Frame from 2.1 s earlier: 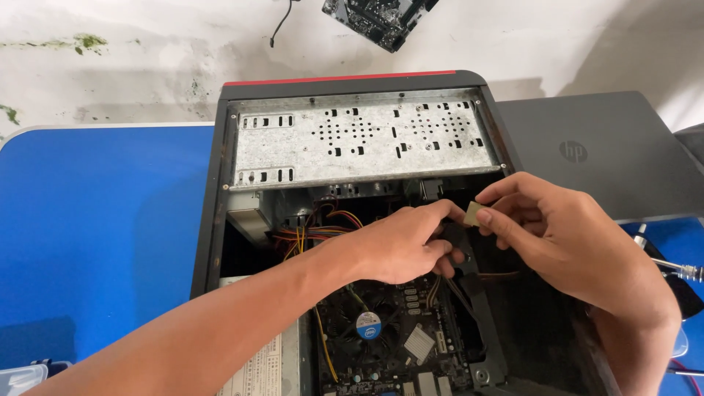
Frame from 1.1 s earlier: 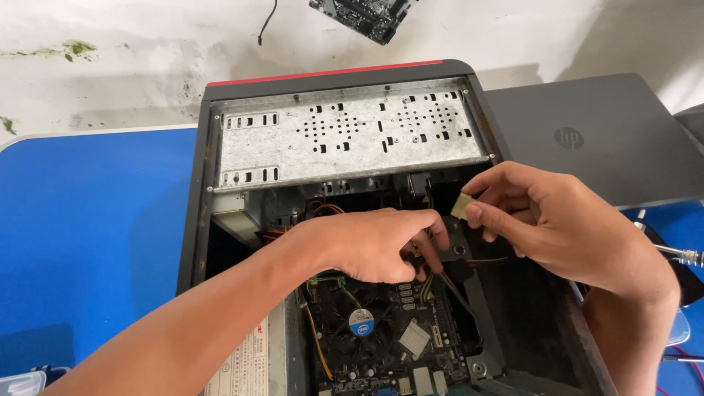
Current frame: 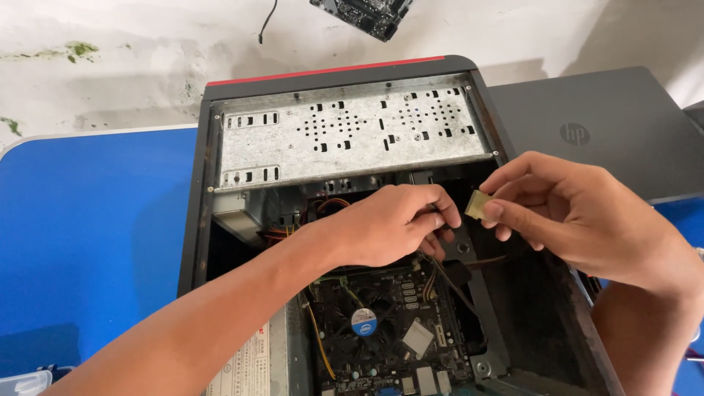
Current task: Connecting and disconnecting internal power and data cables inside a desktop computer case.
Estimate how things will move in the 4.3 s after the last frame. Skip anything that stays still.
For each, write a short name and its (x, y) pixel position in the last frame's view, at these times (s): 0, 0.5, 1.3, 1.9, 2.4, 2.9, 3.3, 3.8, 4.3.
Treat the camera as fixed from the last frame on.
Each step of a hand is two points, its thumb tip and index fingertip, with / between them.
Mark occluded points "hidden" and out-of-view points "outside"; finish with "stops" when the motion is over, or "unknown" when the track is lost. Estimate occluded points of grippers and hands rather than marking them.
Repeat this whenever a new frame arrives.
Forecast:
adapter cable with beige Molex plug: (477, 205) (478, 203) (479, 207) (478, 206) (477, 206) (478, 206) (522, 193) (505, 187) (505, 180)
power cable with black Molex plug: (435, 220) (438, 219) (436, 223) (437, 234) (436, 237) (435, 241) (445, 239) (440, 241) (439, 241)
left hand: (440, 214)/(455, 231) (423, 231)/(458, 224) (418, 228)/(458, 228) (416, 235)/(457, 245) (418, 237)/(458, 244) (416, 243)/(442, 246) (422, 236)/(438, 236) stops
right hand: (493, 208)/(480, 201) (490, 207)/(479, 201) (495, 209)/(477, 201) (494, 210)/(479, 201) (493, 209)/(478, 201) (493, 209)/(478, 200) (539, 191)/(519, 183) (521, 186)/(501, 170) (522, 182)/(502, 166)

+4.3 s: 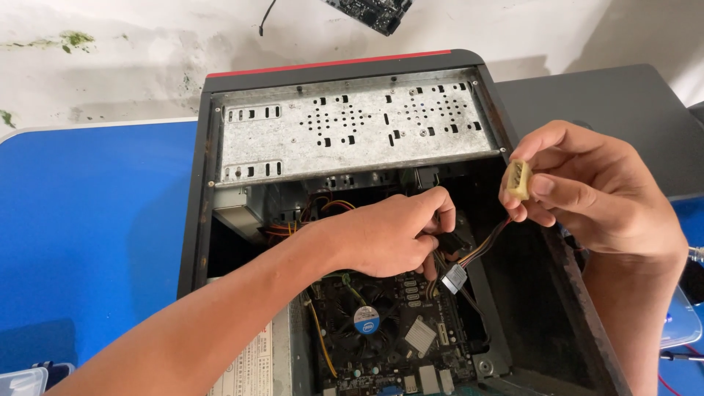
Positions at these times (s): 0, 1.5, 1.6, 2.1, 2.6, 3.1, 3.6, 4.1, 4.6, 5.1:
adapter cable with beige Molex plug: (518, 180) (570, 108) (568, 109) (472, 238) (452, 231) (448, 241) (446, 243) (443, 242) (448, 224) (457, 224)
power cable with black Molex plug: (448, 242) (439, 252) (439, 252) (447, 252) (435, 233) (432, 235) (430, 239) (429, 243) (432, 235) (434, 236)
left hand: (427, 240)/(445, 239) (432, 267)/(462, 245) (430, 265)/(462, 245) (444, 266)/(461, 262) (437, 253)/(445, 233) (427, 255)/(434, 229) (427, 255)/(436, 231) (427, 254)/(436, 231) (425, 235)/(438, 225) (429, 241)/(436, 232)
right hand: (536, 182)/(515, 165) (588, 120)/(561, 108) (586, 123)/(557, 112) (489, 249)/(463, 225) (466, 238)/(449, 221) (460, 240)/(447, 237) (457, 243)/(442, 241) (451, 247)/(431, 234) (459, 225)/(436, 212) (467, 226)/(444, 213)

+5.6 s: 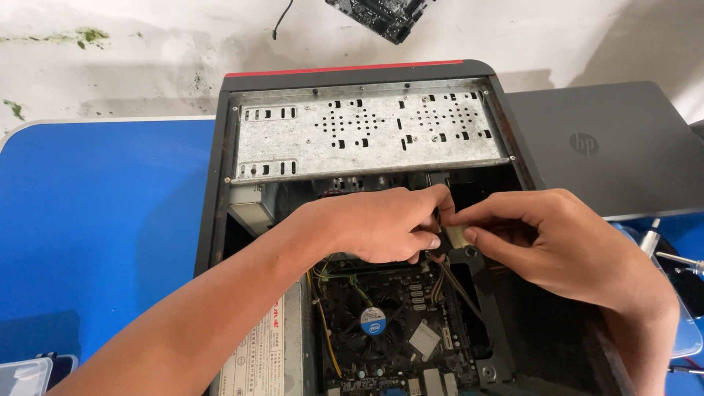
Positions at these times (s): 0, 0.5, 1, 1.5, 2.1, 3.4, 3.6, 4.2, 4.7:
adapter cable with beige Molex plug: (458, 235) (463, 226) (467, 222) (471, 212) (475, 217) (472, 236) (468, 240) stops
power cable with black Molex plug: (439, 238) (420, 238) (420, 241) (440, 209) (442, 224) (447, 233) stops
left hand: (437, 240)/(443, 233) (400, 234)/(433, 243) (408, 250)/(397, 247) (425, 208)/(439, 216) (440, 235)/(447, 219) (428, 249)/(453, 229) (426, 249)/(452, 230) (427, 250)/(452, 234) (432, 251)/(442, 239)
right hand: (470, 232)/(447, 229) (470, 227)/(451, 218) (477, 223)/(455, 210) (485, 215)/(464, 200) (491, 219)/(470, 205) (484, 238)/(468, 232) (478, 243)/(461, 236) (475, 245)/(457, 237) (475, 239)/(462, 238)

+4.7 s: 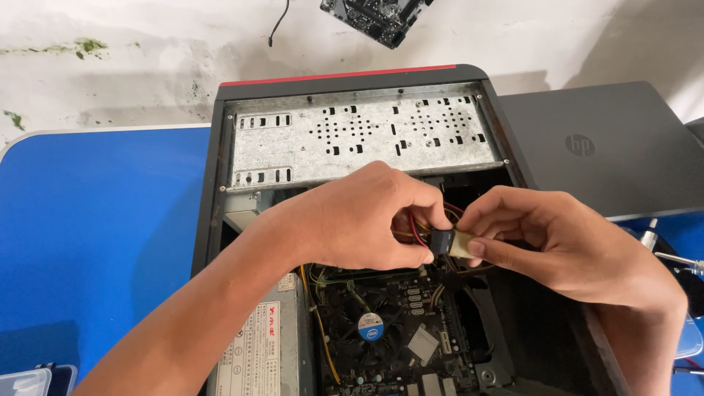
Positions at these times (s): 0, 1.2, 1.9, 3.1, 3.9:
adapter cable with beige Molex plug: (463, 245) (464, 227) (464, 236) (463, 241) (474, 224)
power cable with black Molex plug: (441, 241) (444, 223) (444, 233) (446, 241) (456, 219)
left hand: (425, 256)/(435, 244) (443, 241)/(450, 207) (436, 255)/(434, 232) (440, 254)/(445, 243) (448, 234)/(471, 219)
right hand: (470, 243)/(456, 243) (475, 228)/(474, 221) (472, 239)/(463, 235) (477, 243)/(463, 244) (486, 225)/(475, 225)

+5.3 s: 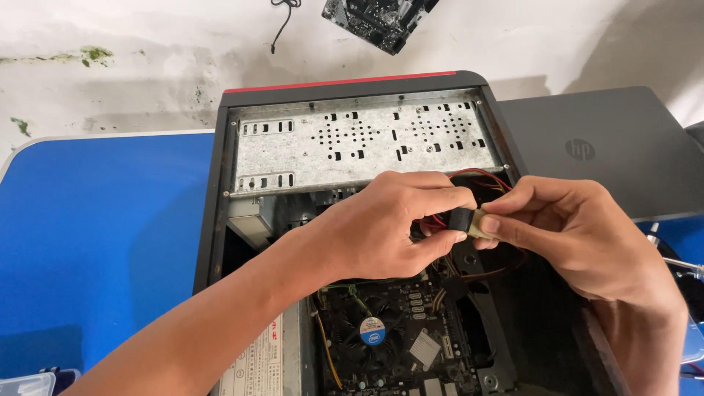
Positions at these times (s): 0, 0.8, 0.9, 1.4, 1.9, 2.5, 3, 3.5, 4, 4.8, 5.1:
power cable with black Molex plug: (461, 219) (459, 221) (459, 220) (459, 224) (465, 222) (454, 217) (452, 216) (452, 219) (454, 229) (452, 225) (448, 232)
left hand: (454, 233)/(473, 223) (452, 239)/(471, 217) (451, 237)/(471, 216) (452, 244)/(472, 218) (460, 238)/(478, 208) (448, 234)/(462, 212) (449, 237)/(460, 209) (451, 243)/(465, 212) (455, 252)/(467, 217) (451, 251)/(463, 211) (446, 255)/(439, 224)
right hand: (490, 225)/(485, 225) (489, 225)/(482, 225) (488, 226)/(485, 224) (488, 228)/(483, 230) (493, 224)/(485, 225) (478, 247)/(480, 220) (483, 213)/(501, 259) (478, 221)/(490, 270) (475, 232)/(473, 264) (477, 234)/(467, 254) (472, 240)/(462, 261)

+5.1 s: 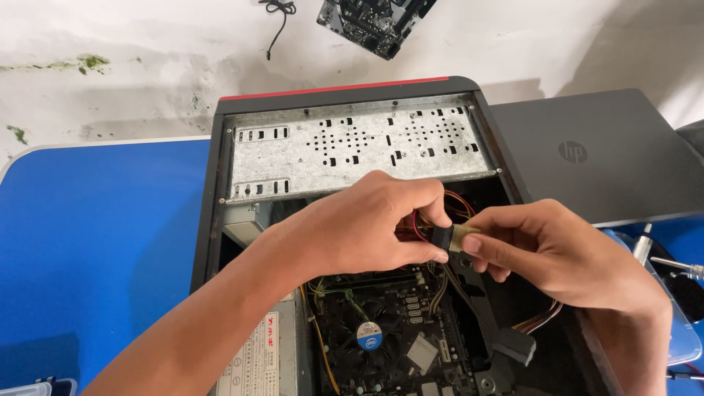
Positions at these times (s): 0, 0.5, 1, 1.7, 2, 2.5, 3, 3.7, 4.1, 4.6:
adapter cable with beige Molex plug: (462, 238) (468, 241) (464, 231) (485, 240) (508, 260) (485, 262) (476, 264) stops
power cable with black Molex plug: (441, 238) (446, 241) (440, 230) (430, 226) (429, 237) (422, 257) (423, 258) (428, 254) (431, 244) (431, 248)
left hand: (440, 260)/(432, 230) (450, 262)/(436, 244) (439, 252)/(427, 230) (428, 249)/(429, 220) (428, 263)/(424, 231) (421, 283)/(410, 247) (421, 282)/(414, 249) (427, 279)/(427, 249) (425, 249)/(434, 239) (425, 251)/(433, 243)
right hand: (465, 245)/(456, 266) (470, 247)/(457, 264) (472, 238)/(450, 234) (485, 236)/(466, 242) (492, 253)/(486, 265) (475, 255)/(460, 265) (467, 258)/(453, 268) stops

